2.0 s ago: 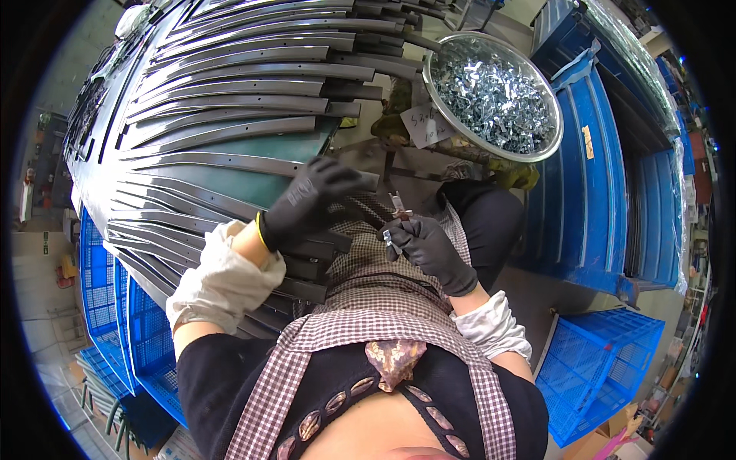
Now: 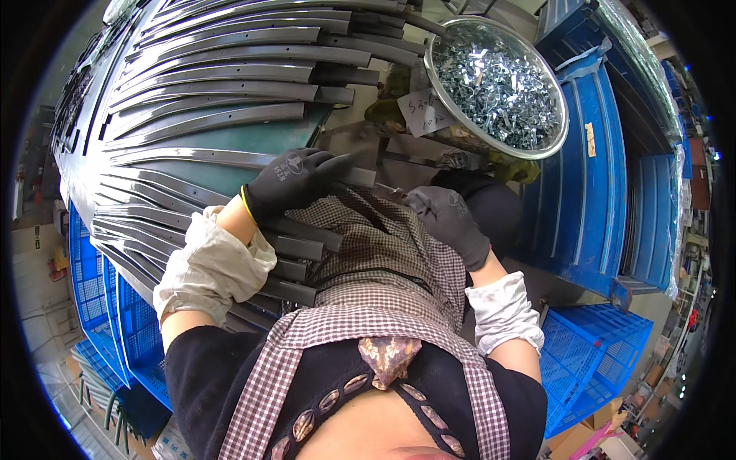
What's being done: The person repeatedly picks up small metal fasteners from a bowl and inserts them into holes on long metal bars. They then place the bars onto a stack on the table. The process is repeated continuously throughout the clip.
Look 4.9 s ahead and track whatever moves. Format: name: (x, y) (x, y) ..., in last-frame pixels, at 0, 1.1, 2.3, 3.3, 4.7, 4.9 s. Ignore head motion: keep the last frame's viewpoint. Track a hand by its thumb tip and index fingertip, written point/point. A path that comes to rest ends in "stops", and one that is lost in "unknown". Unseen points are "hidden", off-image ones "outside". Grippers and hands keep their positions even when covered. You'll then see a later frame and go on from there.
thin metal insertion tool: (405, 195) (499, 96) (520, 105) (402, 186) (396, 190) (419, 190)
long curved metal bar: (224, 158) (197, 194) stops
long curved metal bar: (201, 121) (201, 121) (225, 141) (236, 141) (236, 144) (236, 147)
small silver fastener: hidden hidden (500, 149) (381, 204) hidden hidden
left hand: (336, 189)/(349, 159) (283, 278)/(298, 254) (324, 167)/(327, 158) (350, 206)/(371, 181) (336, 183)/(354, 155) (334, 189)/(358, 161)
right hand: (410, 200)/(411, 198) (487, 97)/(495, 93) (524, 92)/(515, 90) (387, 214)/(384, 190) (406, 198)/(408, 194) (423, 192)/(433, 190)

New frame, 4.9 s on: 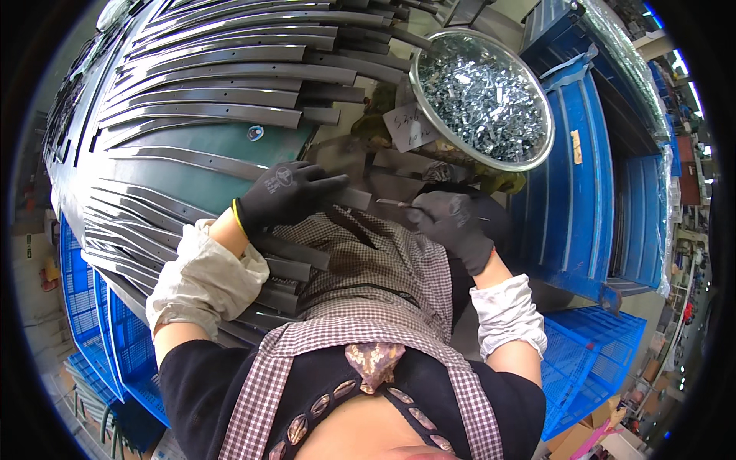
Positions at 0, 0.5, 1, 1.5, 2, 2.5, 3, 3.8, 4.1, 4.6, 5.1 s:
thin metal insertion tool: (405, 206) (475, 90) (489, 94) (445, 170) (379, 216) (370, 248) (376, 200) (377, 207) (402, 208) (477, 109) (452, 136)
long curved metal bar: (224, 166) (194, 216) (187, 212) (187, 212) (187, 212) (187, 212) (187, 212) (187, 212) (187, 212) hidden hidden
long curved metal bar: (200, 110) (200, 110) (191, 112) (211, 168) (218, 170) (218, 170) (220, 171) (219, 171) (216, 175) (182, 192) (182, 192)
long curved metal bar: hidden hidden hidden (208, 118) (208, 118) (208, 118) (208, 118) (208, 118) (208, 118) (208, 118) (216, 141)
small silver fastener: hidden hidden hidden (424, 170) (354, 223) (346, 249) (353, 198) hidden hidden hidden hidden
left hand: (321, 207)/(344, 179) (281, 296)/(300, 267) (249, 128)/(252, 102) (307, 197)/(307, 175) (342, 241)/(338, 231) (352, 232)/(345, 238) (326, 207)/(339, 178) (324, 204)/(335, 176) (316, 206)/(328, 181) (250, 189)/(253, 177) (295, 167)/(304, 146)
right hand: (409, 208)/(419, 206) (472, 101)/(469, 89) (479, 92)/(485, 91) (426, 182)/(419, 184) (365, 251)/(372, 208) (362, 253)/(368, 213) (372, 206)/(369, 187) (385, 212)/(389, 207) (407, 208)/(415, 202) (475, 111)/(478, 102) (497, 103)/(492, 101)

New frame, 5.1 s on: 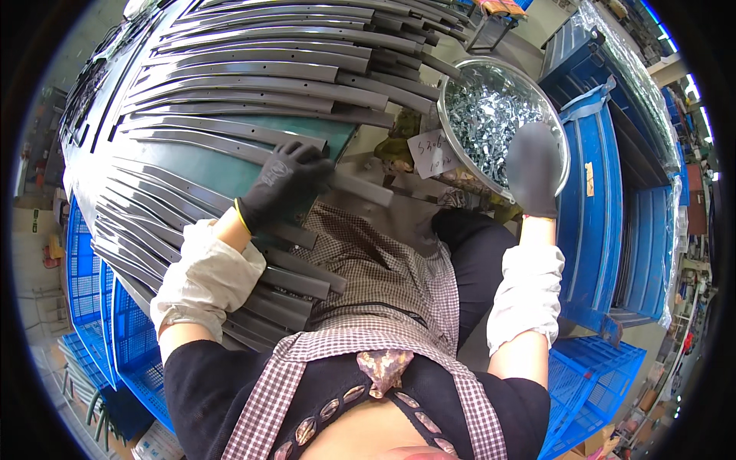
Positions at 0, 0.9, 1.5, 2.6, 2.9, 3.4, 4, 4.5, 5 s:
thin metal insertion tool: (473, 166) (398, 242) (404, 217) (413, 226) (402, 224) (503, 162) (518, 142) (510, 159) (403, 226)
long curved metal bar: (244, 151) (255, 163) (257, 163) (258, 166) (256, 167) (223, 186) (211, 184) stops
long curved metal bar: (219, 127) (219, 127) (219, 127) (219, 127) (219, 127) (219, 127) (235, 141) (257, 154) (257, 154)
small silver fastener: hidden (387, 249) (386, 211) hidden hidden hidden hidden hidden hidden
small silver fastener: hidden hidden hidden hidden hidden hidden hidden (484, 199) (384, 242)
left hand: (319, 184)/(330, 164) (366, 268)/(386, 258) (352, 216)/(366, 190) (347, 212)/(367, 185) (346, 214)/(365, 189) (273, 201)/(280, 185) (317, 179)/(328, 156) (364, 219)/(372, 200) (371, 248)/(380, 230)
right hand: (518, 137)/(513, 134) (390, 281)/(386, 232) (400, 221)/(398, 207) (423, 236)/(425, 237) (410, 231)/(415, 230) (494, 164)/(499, 163) (506, 141)/(503, 146) (516, 153)/(505, 149) (388, 252)/(381, 237)

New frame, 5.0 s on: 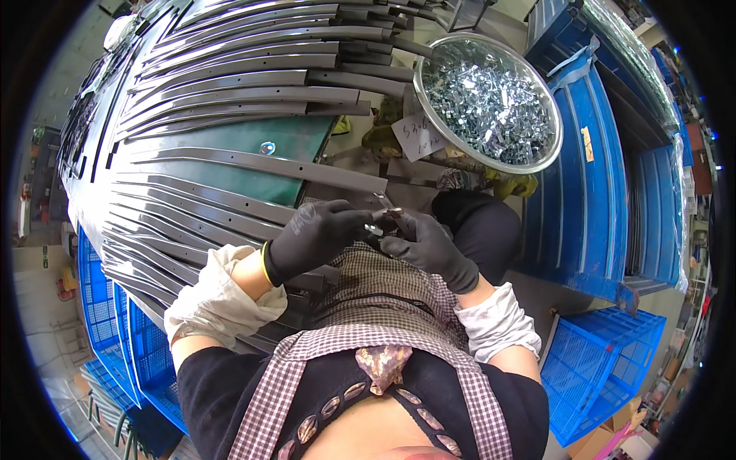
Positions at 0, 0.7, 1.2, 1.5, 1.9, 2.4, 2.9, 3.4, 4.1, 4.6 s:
thin metal insertion tool: (391, 210) (393, 200) (409, 204) (407, 204) (394, 206) (478, 182) hidden hidden (520, 100) (442, 153)
long curved metal bar: (241, 160) (245, 159) (245, 160) (244, 160) (241, 162) (230, 197) (191, 191) (191, 191) hidden hidden
long curved metal bar: hidden hidden hidden hidden hidden hidden (207, 113) (218, 104) (230, 151) (222, 152)
small silver fastener: (374, 229) (372, 196) hidden hidden hidden hidden hidden hidden hidden hidden
left hand: (362, 237)/(369, 217) (344, 202)/(357, 173) (338, 193)/(355, 170) (339, 192)/(355, 170) (342, 196)/(354, 173) (330, 230)/(348, 205) (268, 158)/(266, 128) (277, 127)/(275, 101) (293, 180)/(292, 164) (334, 214)/(339, 181)
right hand: (379, 238)/(371, 225) (389, 205)/(385, 194) (415, 211)/(417, 209) (416, 214)/(416, 214) (400, 207)/(406, 206) (471, 190)/(476, 192) (486, 121)/(474, 103) (495, 114)/(498, 100) (512, 95)/(514, 92) (435, 177)/(424, 152)

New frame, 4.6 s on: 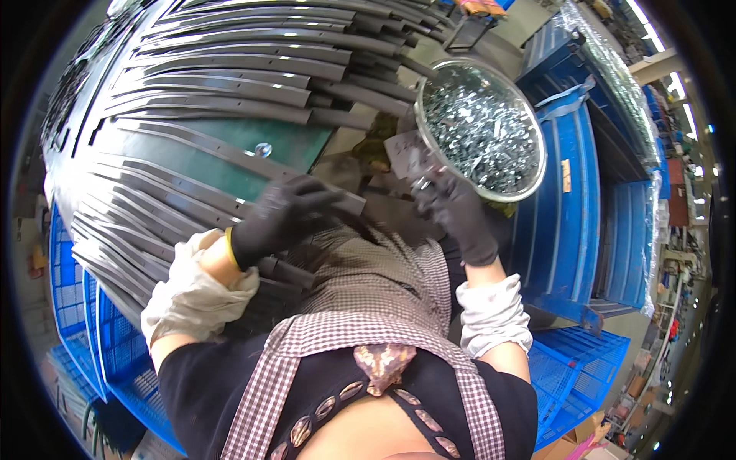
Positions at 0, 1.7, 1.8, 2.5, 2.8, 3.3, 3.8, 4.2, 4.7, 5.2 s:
thin metal insertion tool: (432, 176) (388, 203) (391, 207) (385, 219) (467, 173) (466, 159) (464, 145) (407, 214) (367, 224) (386, 210)
long curved metal bar: (224, 152) (226, 158) (228, 158) (228, 163) (209, 199) (186, 190) stops
long curved metal bar: hidden (210, 103) (210, 103) (210, 103) (210, 103) (197, 100) (214, 114) (235, 159) stops
small silver fastener: (419, 184) (373, 194) (375, 199) hidden hidden hidden hidden hidden hidden hidden
small silver fastener: hidden hidden hidden hidden hidden hidden hidden (394, 213) (360, 231) (371, 201)
left hand: (326, 226)/(336, 194) (326, 208)/(345, 183) (326, 207)/(345, 183) (328, 212)/(347, 187) (305, 241)/(325, 210) (252, 137)/(254, 99) (278, 162)/(288, 136) (324, 204)/(334, 170) (342, 255)/(353, 247) (329, 205)/(345, 174)
right hand: (424, 198)/(415, 172) (391, 212)/(390, 208) (397, 216)/(395, 212) (394, 221)/(400, 221) (460, 169)/(466, 171) (469, 133)/(470, 130) (459, 152)/(457, 149) (402, 229)/(401, 227) (364, 262)/(365, 220) (386, 218)/(390, 192)

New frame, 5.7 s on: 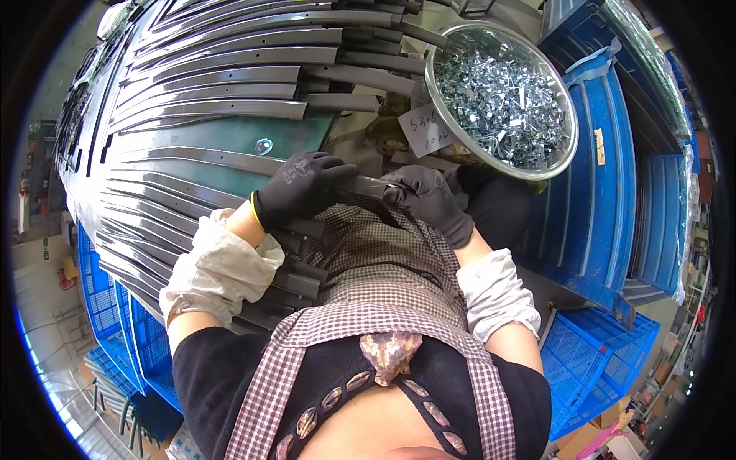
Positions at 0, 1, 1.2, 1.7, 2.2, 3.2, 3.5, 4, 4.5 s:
thin metal insertion tool: (393, 185) (404, 201) (459, 175) (490, 133) (519, 122) (400, 197) (396, 233) (409, 187) (397, 169)
long curved metal bar: (238, 161) (237, 162) (234, 162) (197, 195) stops
long curved metal bar: (207, 108) (207, 108) (207, 108) (207, 108) (215, 131) (235, 154) stops
small silver fastener: hidden hidden hidden hidden (521, 97) (386, 212) (368, 235) (390, 181) (377, 161)
left hand: (343, 197)/(359, 170) (344, 197)/(358, 170) (340, 200)/(361, 170) (285, 253)/(304, 224) (288, 153)/(294, 131) (376, 237)/(378, 215) (368, 216)/(369, 220) (345, 178)/(357, 145) (342, 189)/(358, 159)
right hand: (386, 196)/(384, 179) (413, 208)/(413, 200) (464, 182)/(467, 177) (491, 138)/(492, 127) (505, 117)/(510, 113) (387, 224)/(376, 197) (383, 240)/(384, 189) (406, 195)/(409, 165) (395, 182)/(395, 171)

